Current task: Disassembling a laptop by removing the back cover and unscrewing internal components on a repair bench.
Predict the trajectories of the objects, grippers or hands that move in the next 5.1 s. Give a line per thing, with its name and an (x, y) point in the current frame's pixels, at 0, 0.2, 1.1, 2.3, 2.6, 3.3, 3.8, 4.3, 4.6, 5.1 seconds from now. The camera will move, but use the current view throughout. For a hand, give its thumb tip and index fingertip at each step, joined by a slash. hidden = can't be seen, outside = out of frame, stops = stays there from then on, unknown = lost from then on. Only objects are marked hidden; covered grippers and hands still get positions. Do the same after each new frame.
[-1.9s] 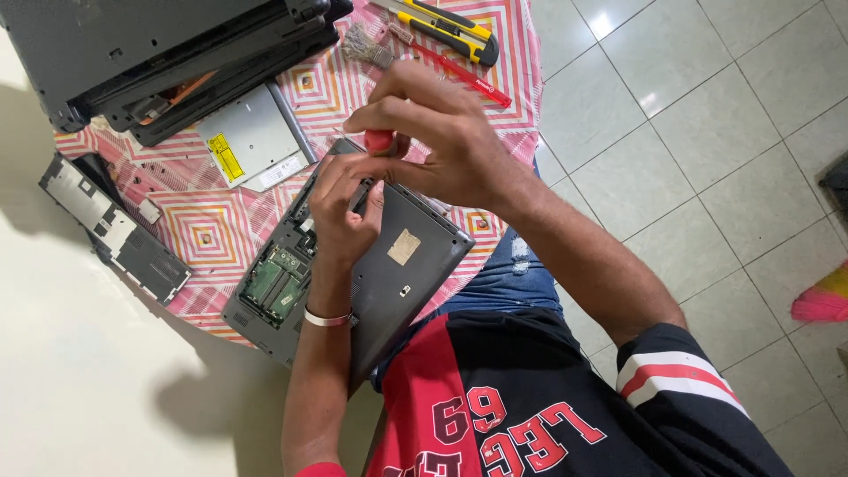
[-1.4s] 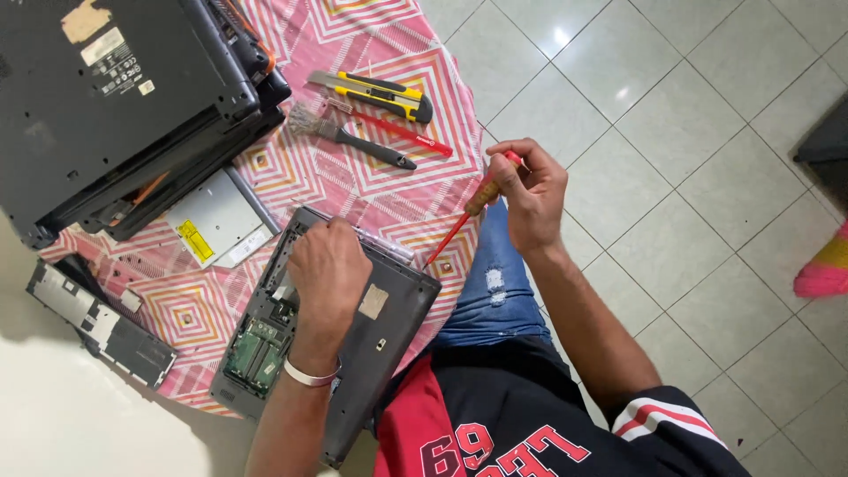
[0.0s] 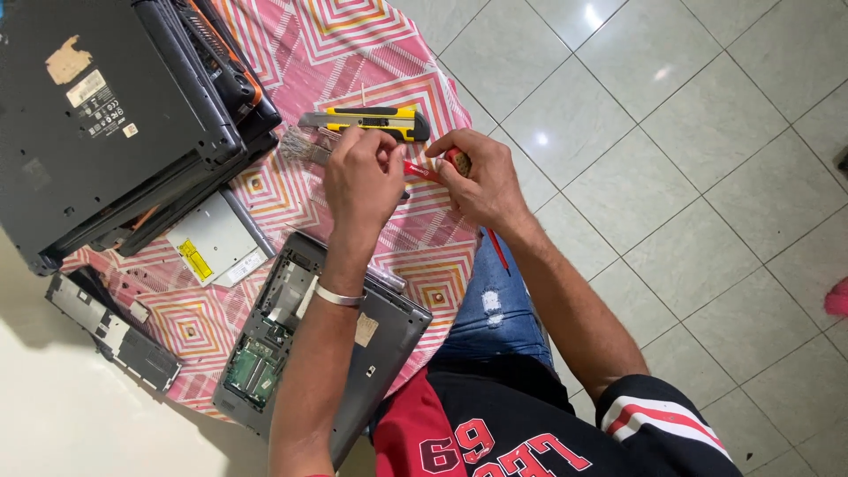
red screwdriver with brown-wrapped handle: (466, 179) (467, 176) (419, 264) (388, 254) (386, 252) (362, 252) (347, 262) (341, 280) (342, 286) (334, 289)
left hand: (392, 151)/(391, 150) (399, 148)/(397, 153) (342, 259)/(338, 255) (337, 268)/(329, 274) (337, 267)/(329, 274) (332, 268)/(331, 267) (330, 278)/(337, 250) (328, 276)/(331, 245) (330, 273)/(330, 245) (329, 275)/(331, 256)
right hand: (441, 162)/(429, 151) (444, 161)/(431, 150) (439, 209)/(442, 197) (408, 260)/(407, 235) (404, 256)/(406, 231) (346, 267)/(347, 232) (322, 281)/(308, 254) (311, 301)/(292, 284) (315, 306)/(292, 293) (308, 311)/(281, 300)

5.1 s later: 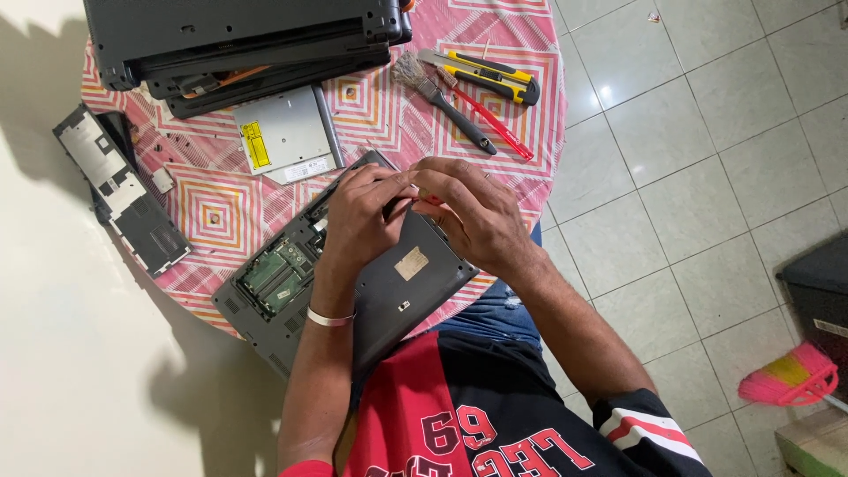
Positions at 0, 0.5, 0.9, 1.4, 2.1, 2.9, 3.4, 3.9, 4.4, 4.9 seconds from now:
red screwdriver with brown-wrapped handle: (431, 199) (416, 193) (394, 186) (395, 188) (387, 186) (389, 206) (398, 183) (401, 169) hidden hidden
left hand: (407, 195)/(420, 175) (416, 196)/(415, 190) (413, 194)/(409, 195) (408, 196)/(409, 190) (414, 196)/(397, 199) (414, 201)/(413, 184) (410, 195)/(397, 155) (409, 187)/(384, 139) (402, 193)/(360, 121) (399, 196)/(360, 124)
right hand: (424, 200)/(409, 178) (414, 176)/(388, 153) (380, 187)/(355, 166) (360, 208)/(358, 184) (358, 208)/(355, 192) (362, 227)/(360, 205) (368, 210)/(367, 178) (369, 198)/(385, 169) (366, 210)/(346, 183) (360, 206)/(336, 184)

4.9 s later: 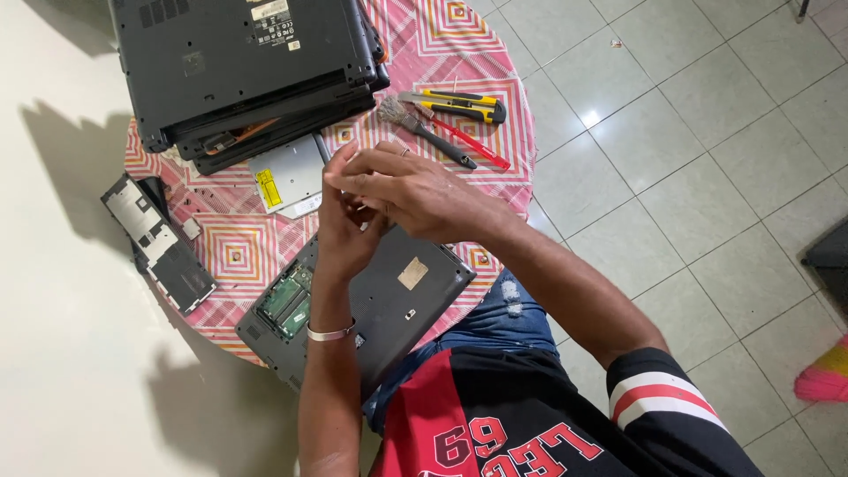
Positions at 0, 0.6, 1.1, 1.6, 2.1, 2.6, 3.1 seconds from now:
red screwdriver with brown-wrapped handle: hidden hidden (352, 201) (364, 192) (363, 185) (365, 193) (366, 201)
left hand: (389, 206)/(350, 149) (397, 205)/(356, 144) (380, 205)/(343, 153) (394, 202)/(345, 141) (386, 197)/(361, 165) (392, 203)/(383, 173) (379, 208)/(361, 185)
right hand: (350, 204)/(330, 190) (355, 205)/(350, 192) (343, 213)/(340, 190) (344, 218)/(344, 184) (347, 204)/(338, 169) (361, 192)/(356, 185) (433, 217)/(422, 180)

